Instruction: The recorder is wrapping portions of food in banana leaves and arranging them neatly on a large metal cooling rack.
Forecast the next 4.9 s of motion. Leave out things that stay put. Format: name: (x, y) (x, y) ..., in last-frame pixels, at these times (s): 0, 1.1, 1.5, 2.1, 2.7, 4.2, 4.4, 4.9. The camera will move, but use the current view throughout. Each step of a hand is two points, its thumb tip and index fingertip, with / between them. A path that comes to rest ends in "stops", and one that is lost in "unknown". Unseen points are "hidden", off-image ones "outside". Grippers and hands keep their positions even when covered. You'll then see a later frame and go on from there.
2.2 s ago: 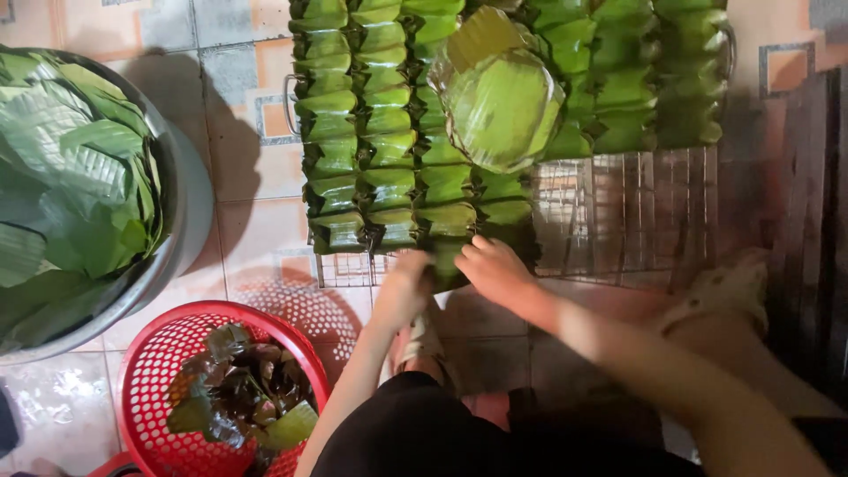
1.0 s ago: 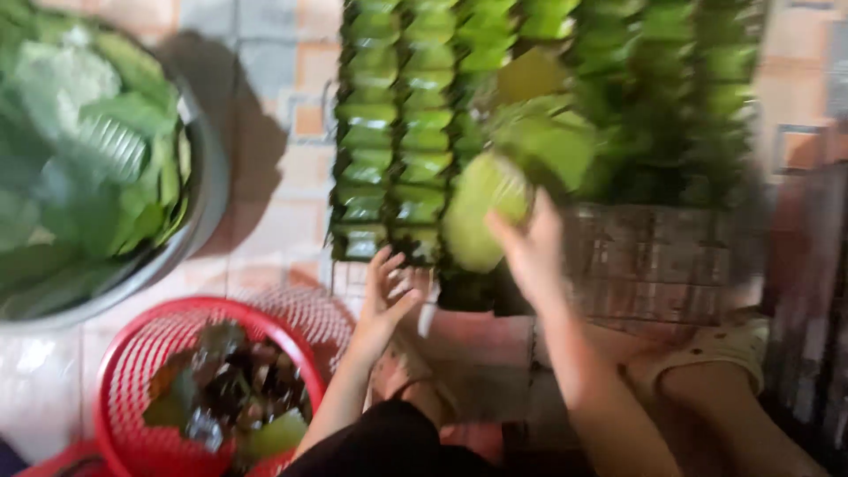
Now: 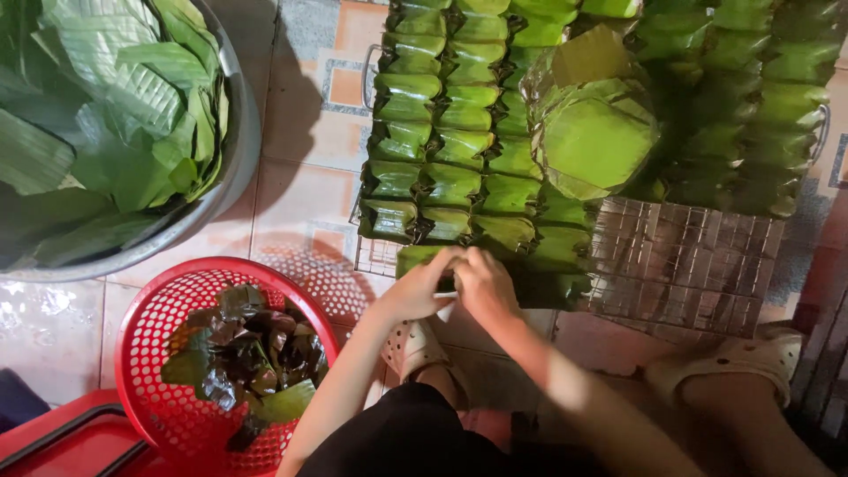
metal wire rack lined with leaf cups: (590, 139) (590, 139) (590, 139) (590, 139) (590, 139) (605, 106) (578, 110) (576, 149)
banana leaf piece: (424, 264) (448, 267) (445, 261) (440, 250) stops
banana leaf piece: (594, 143) (582, 146) (449, 243) (364, 249) (362, 257) (369, 235) (353, 226) (353, 226)
left hand: (446, 286)/(455, 255) (418, 274)/(417, 265) (425, 282)/(418, 244) (387, 276)/(390, 239) (334, 257)/(335, 249) (378, 239)/(375, 219) (480, 273)/(480, 239) (562, 349)/(616, 337)
right hand: (461, 274)/(459, 271) (589, 149)/(624, 109) (476, 238)/(484, 209) (398, 252)/(405, 252) (394, 263)/(385, 255) (748, 249)/(739, 267) (736, 247)/(741, 249) (741, 235)/(782, 213)

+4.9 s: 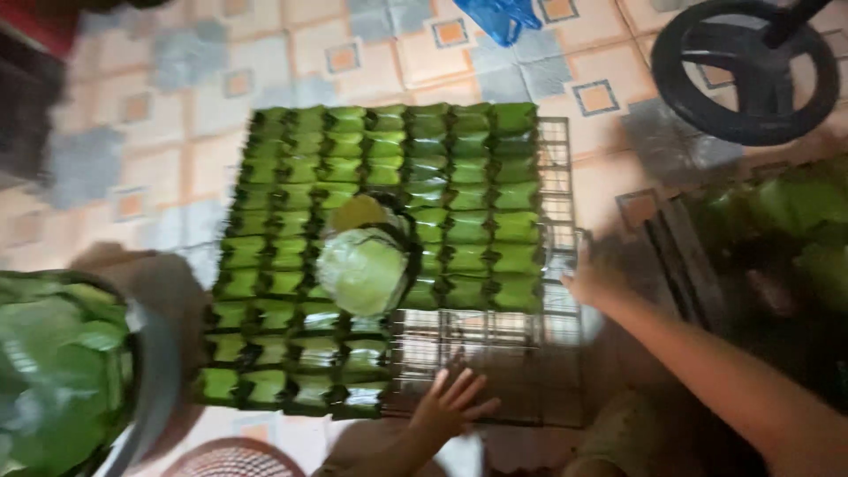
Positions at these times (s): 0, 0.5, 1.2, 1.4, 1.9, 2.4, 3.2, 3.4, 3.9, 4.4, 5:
metal wire rack lined with leaf cups: (384, 262) (388, 236) (364, 221) stops
banana leaf piece: hidden hidden (357, 240) (403, 289) (387, 286) (394, 289) (403, 283) (417, 285) stops
banana leaf piece: hidden hidden hidden hidden hidden hidden (353, 239) (363, 229) (450, 276) (448, 269) (453, 277)
left hand: (465, 433)/(496, 402) (485, 385)/(515, 357) (356, 268)/(326, 257) (378, 290)/(374, 282) (416, 295)/(409, 266) (366, 300)/(362, 287) (349, 260)/(333, 217) (362, 261)/(352, 238) (433, 279)/(431, 261) (478, 281)/(479, 267) (441, 281)/(441, 274)
right hand: (561, 278)/(582, 251) (565, 222)/(596, 216) (422, 253)/(422, 227) (415, 266)/(417, 243) (417, 280)/(420, 281) (419, 276)/(407, 279) (431, 285)/(407, 285) (446, 291)/(431, 283) (470, 270)/(475, 264) (484, 277)/(480, 274) (477, 277)/(450, 280)

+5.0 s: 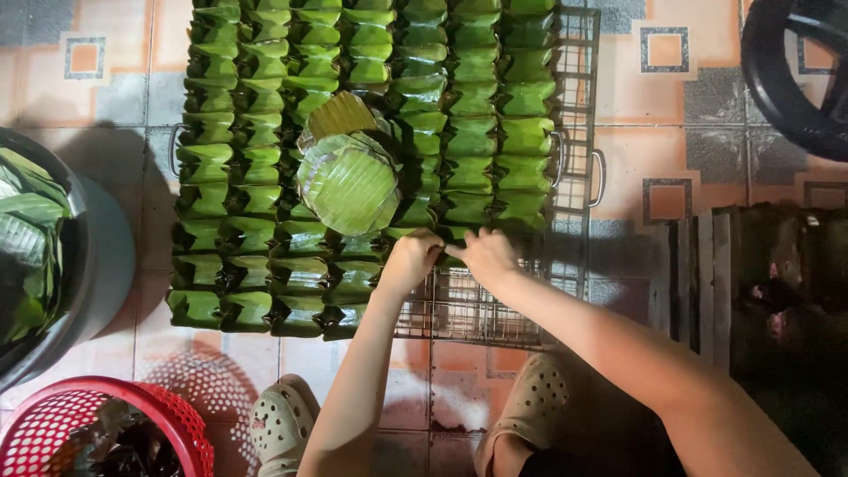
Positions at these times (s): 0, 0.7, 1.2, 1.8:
banana leaf piece: (453, 248) (452, 244) (473, 245) (473, 245)
banana leaf piece: (355, 189) (354, 185) (415, 218) (546, 256)
left hand: (440, 250)/(441, 242) (359, 208)/(348, 191) (402, 217)/(398, 200) (524, 248)/(539, 230)
right hand: (479, 252)/(448, 248) (474, 245)/(473, 243) (510, 241)/(513, 228) (553, 256)/(557, 252)

